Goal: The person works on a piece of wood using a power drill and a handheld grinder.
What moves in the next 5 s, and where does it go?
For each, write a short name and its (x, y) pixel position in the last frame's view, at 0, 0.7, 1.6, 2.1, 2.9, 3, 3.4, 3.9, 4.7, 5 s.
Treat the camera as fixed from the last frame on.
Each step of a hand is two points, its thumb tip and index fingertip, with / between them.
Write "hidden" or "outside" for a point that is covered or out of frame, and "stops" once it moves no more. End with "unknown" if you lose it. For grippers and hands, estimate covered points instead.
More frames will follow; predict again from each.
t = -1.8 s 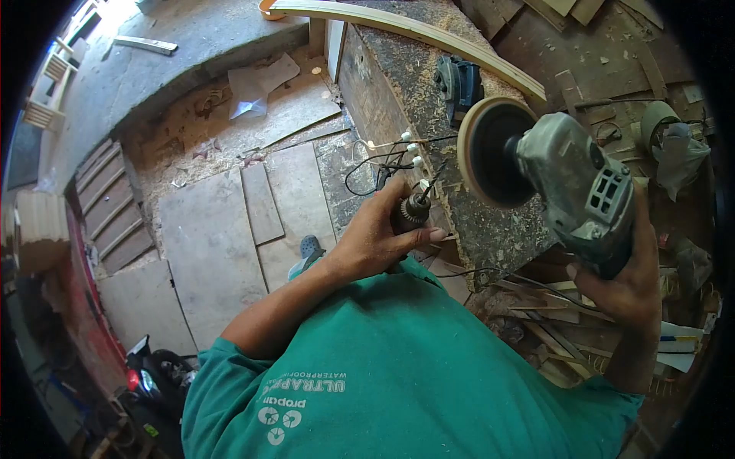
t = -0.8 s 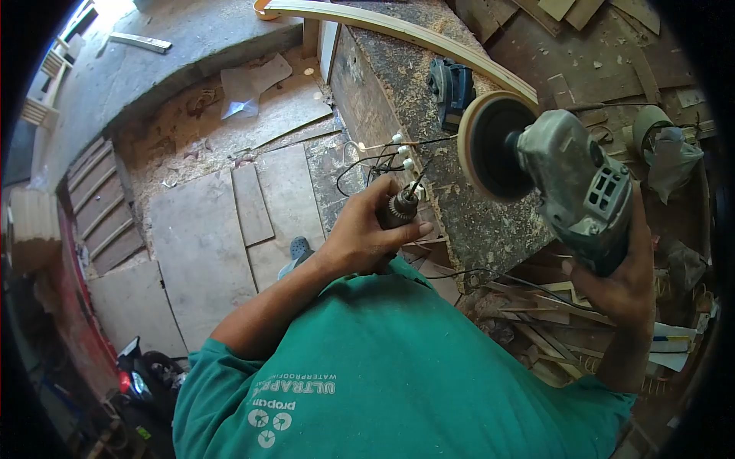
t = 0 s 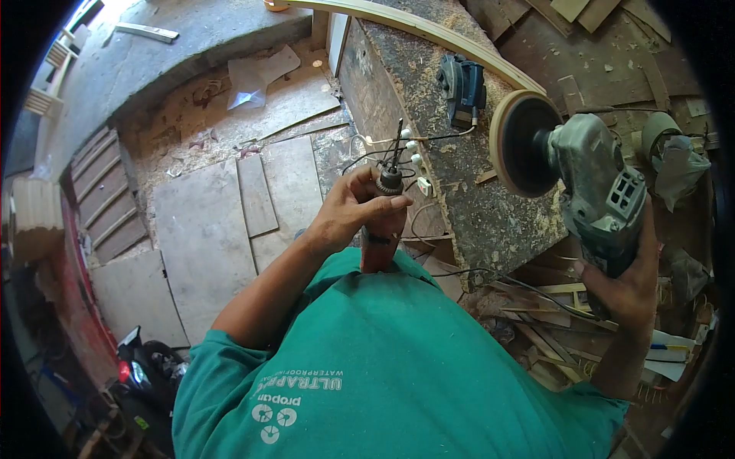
orange power drill: (381, 229) (380, 228) (383, 238) (382, 237) (383, 236) (383, 236) (384, 238) (386, 239) (458, 228) (477, 227)
handheld angle grinder: (594, 184) (587, 178) (572, 174) (565, 178) (574, 171) (572, 172) (557, 179) (557, 183) (531, 215) (523, 229)
left hand: (397, 203)/(395, 189) (383, 198)/(392, 172) (393, 214)/(387, 192) (398, 212)/(382, 193) (400, 211)/(383, 190) (400, 212)/(383, 190) (404, 213)/(384, 195) (405, 215)/(388, 195) (510, 278)/(506, 246) (517, 272)/(513, 243)
right hand: (587, 264)/(633, 185) (581, 259)/(627, 176) (574, 260)/(616, 159) (578, 261)/(599, 156) (587, 254)/(607, 149) (586, 255)/(607, 151) (583, 257)/(589, 147) (583, 259)/(594, 145) (557, 208)/(540, 197) (545, 222)/(532, 216)

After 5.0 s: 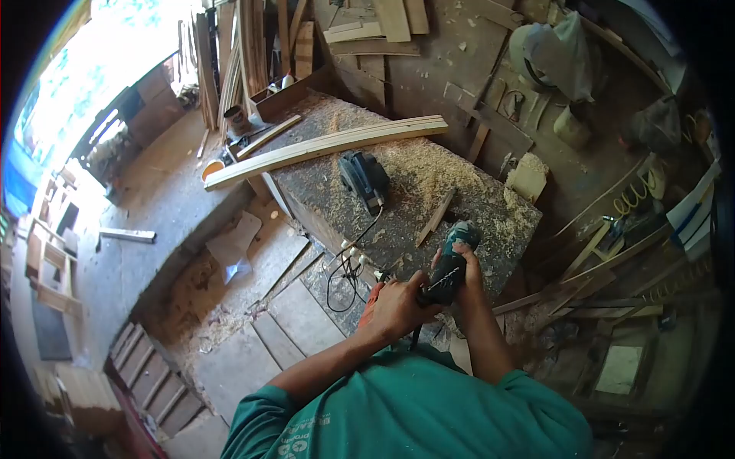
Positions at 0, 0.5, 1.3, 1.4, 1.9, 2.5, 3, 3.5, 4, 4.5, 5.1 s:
orange power drill: (377, 298) (404, 294) (357, 328) (352, 334) (335, 337) (205, 309) (216, 208) (228, 147) (214, 141) stops
handheld angle grinder: (452, 262) (458, 266) (486, 230) (485, 222) (484, 220) (473, 229) stops
left hand: (441, 309)/(423, 288) (463, 300)/(445, 283) (370, 309)/(357, 313) (363, 314)/(351, 319) (345, 314)/(334, 317) (205, 272)/(201, 282) (209, 177)/(216, 184) (224, 169)/(226, 170) (224, 179)/(230, 162) stops
right hand: (458, 245)/(448, 247) (469, 247)/(458, 250) (501, 234)/(482, 229) (501, 223)/(481, 220) (481, 241)/(478, 246) (405, 242)/(424, 236) (220, 226)/(219, 194) (219, 156)/(234, 145) (204, 141)/(218, 143) stops

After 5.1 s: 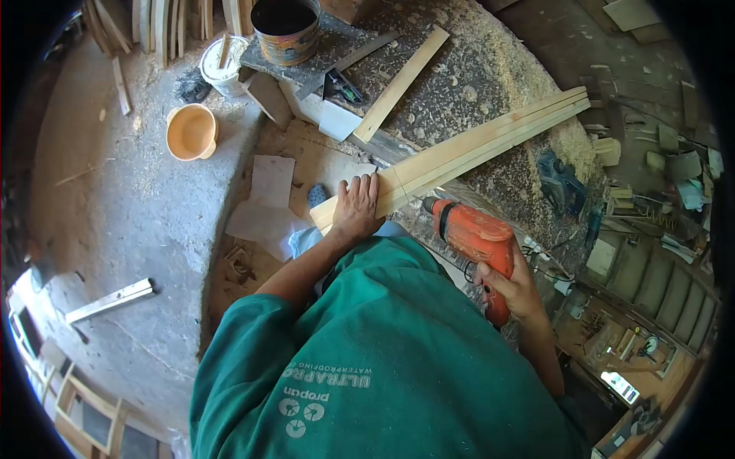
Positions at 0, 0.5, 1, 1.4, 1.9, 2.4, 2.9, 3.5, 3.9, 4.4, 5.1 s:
orange power drill: (477, 235) (476, 235) (478, 226) (476, 221) (472, 219) (469, 223) (461, 222) (457, 220) (455, 219) (449, 217) (456, 220)
right hand: (481, 266)/(488, 231) (480, 265)/(487, 230) (480, 260)/(488, 219) (477, 257)/(485, 211) (475, 252)/(483, 203) (467, 255)/(477, 213) (458, 252)/(469, 215) (452, 250)/(463, 215) (451, 251)/(461, 213) (444, 246)/(454, 207) (455, 256)/(465, 210)

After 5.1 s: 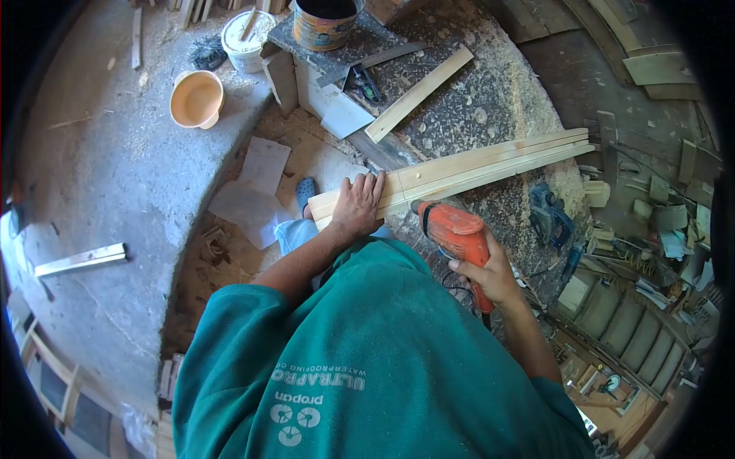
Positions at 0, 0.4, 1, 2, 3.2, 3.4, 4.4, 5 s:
orange power drill: (457, 232) (464, 236) (479, 242) (475, 235) (483, 235) (486, 234) (501, 228) (494, 226)
left hand: (382, 220)/(380, 171) (382, 219)/(379, 172) (381, 219)/(379, 173) (379, 219)/(379, 174) (364, 220)/(367, 200) (365, 220)/(366, 199) (386, 211)/(392, 191) (380, 213)/(387, 188)
right hand: (453, 265)/(466, 224) (460, 270)/(471, 231) (476, 274)/(486, 239) (472, 266)/(482, 228) (479, 264)/(488, 232) (483, 262)/(489, 230) (494, 252)/(506, 229) (489, 252)/(501, 227)

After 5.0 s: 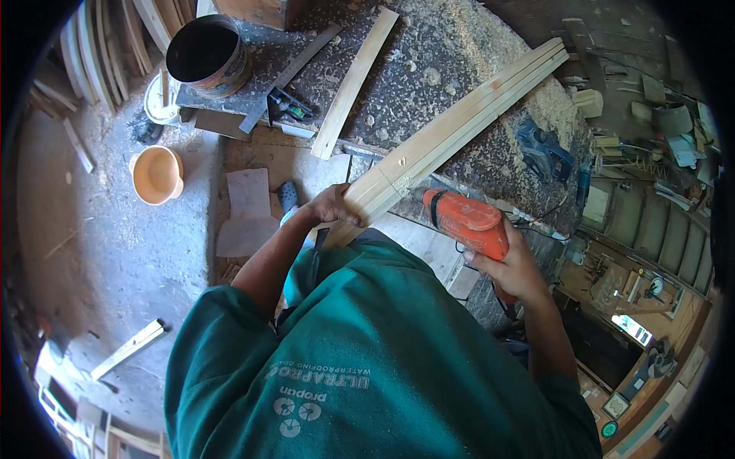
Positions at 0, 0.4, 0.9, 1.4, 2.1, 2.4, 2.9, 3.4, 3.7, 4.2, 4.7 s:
right hand: (469, 256)/(480, 218) (470, 250)/(478, 218) (469, 249)/(478, 210) (463, 247)/(473, 209) (459, 251)/(467, 210) (473, 260)/(480, 220) (475, 258)/(482, 217) (472, 257)/(479, 216) (471, 255)/(479, 215) (472, 254)/(479, 213) (466, 261)/(478, 220)

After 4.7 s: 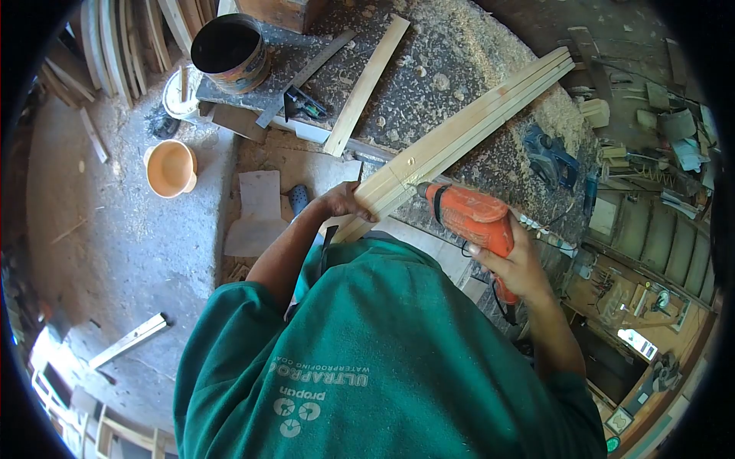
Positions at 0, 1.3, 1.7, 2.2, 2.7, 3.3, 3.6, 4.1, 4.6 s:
orange power drill: (474, 218) (465, 204) (461, 203) (450, 201) (458, 204) (479, 208) stops
right hand: (471, 249)/(483, 211) (465, 235)/(474, 197) (461, 233)/(470, 196) (449, 229)/(458, 194) (456, 233)/(463, 198) (480, 239)/(487, 202) stops

